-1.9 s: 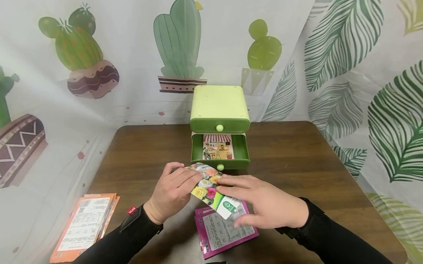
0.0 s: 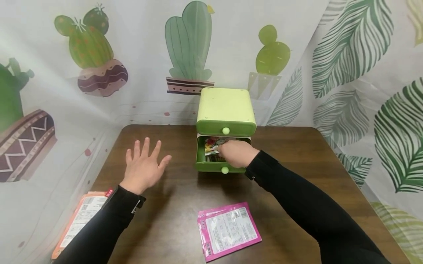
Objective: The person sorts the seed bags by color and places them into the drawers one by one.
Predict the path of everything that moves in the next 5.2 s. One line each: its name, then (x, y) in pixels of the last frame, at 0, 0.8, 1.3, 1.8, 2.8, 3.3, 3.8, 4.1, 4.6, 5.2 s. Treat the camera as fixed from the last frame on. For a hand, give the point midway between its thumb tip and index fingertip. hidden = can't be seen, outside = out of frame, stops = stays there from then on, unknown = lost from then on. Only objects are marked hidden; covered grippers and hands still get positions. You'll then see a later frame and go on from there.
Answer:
pink flower seed packet: (229, 230) (229, 230) (229, 230) (229, 230) (229, 229) (225, 225) (225, 217) (225, 209) (227, 195) (222, 200)
right hand: (220, 158) (218, 154) (219, 156) (222, 156) (235, 229) (233, 232) (235, 223) (236, 211) (234, 199) (227, 192)

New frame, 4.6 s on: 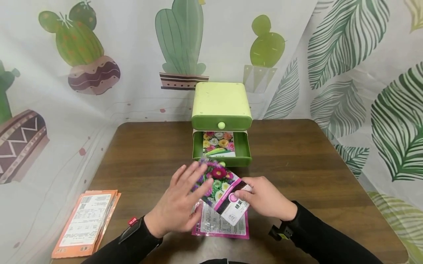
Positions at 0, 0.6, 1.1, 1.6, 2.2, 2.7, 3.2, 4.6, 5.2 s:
pink flower seed packet: (222, 191) (217, 195) (218, 181) (232, 147) (211, 145) (212, 144) (212, 146) (219, 145) (219, 145)
left hand: (205, 191) (206, 189) (201, 177) (172, 145) unknown
right hand: (230, 194) (223, 187) (230, 188) (253, 148) (216, 154) (209, 153) (211, 152) (220, 221) (227, 224)

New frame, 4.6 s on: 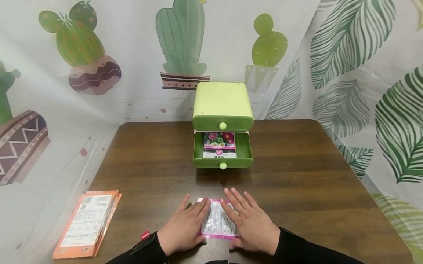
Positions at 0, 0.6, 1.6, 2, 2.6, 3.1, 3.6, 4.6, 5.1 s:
pink flower seed packet: (220, 219) (221, 218) (218, 206) (222, 195) (220, 199) (224, 191) (231, 148) (213, 144) (214, 145)
left hand: (206, 221) (206, 224) (201, 196) (202, 196) (198, 183) (203, 181) (177, 153) unknown
right hand: (221, 223) (227, 225) (237, 208) (228, 203) (228, 188) (248, 187) (263, 145) (220, 151) (218, 154)

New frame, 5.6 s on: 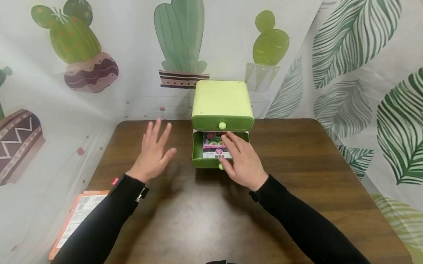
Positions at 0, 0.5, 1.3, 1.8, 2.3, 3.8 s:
green drawer with round knob: (221, 153) (221, 153) (222, 154) (222, 153) (222, 146) (222, 137)
left hand: (171, 136) (186, 106) (202, 111) stops
right hand: (218, 147) (219, 169) (219, 168) (220, 165) (219, 155) (215, 141)

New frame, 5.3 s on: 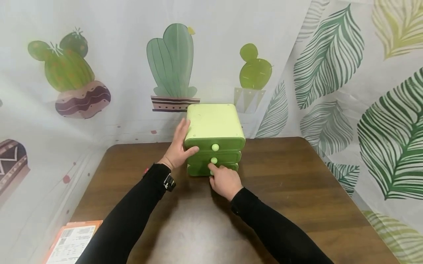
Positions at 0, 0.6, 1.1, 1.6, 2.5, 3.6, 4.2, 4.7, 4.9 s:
green drawer with round knob: (213, 170) (212, 169) (212, 169) (212, 171) (214, 176) (214, 182) stops
stack of orange seed packets: (73, 244) (73, 244) (73, 244) (73, 244) (73, 244) (73, 244) (73, 244) (66, 255) (62, 259)
orange flower seed packet: (72, 244) (72, 244) (72, 244) (72, 244) (72, 244) (72, 244) (72, 244) (64, 254) (60, 258)
right hand: (208, 172) (206, 173) (208, 174) (209, 178) (210, 189) (211, 201) (214, 222) (230, 227) (234, 226)

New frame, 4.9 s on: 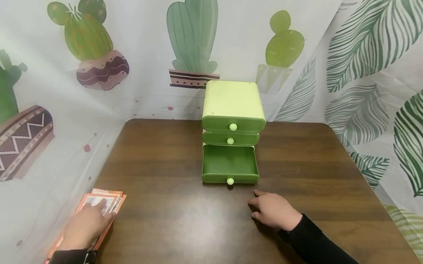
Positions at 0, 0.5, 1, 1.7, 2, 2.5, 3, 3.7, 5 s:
stack of orange seed packets: (89, 223) (148, 221) (228, 218) stops
orange flower seed packet: (87, 221) (148, 220) (225, 215) (229, 211) (227, 213) (228, 221) (230, 214) (229, 195) (232, 199)
left hand: (109, 207) (166, 218) (239, 227) (220, 223) (222, 227) (223, 229) (221, 219) (216, 199) (216, 184)
right hand: (247, 208) (251, 207) (254, 202) (238, 217) (234, 224) (234, 228) (242, 218) (239, 196) (247, 200)

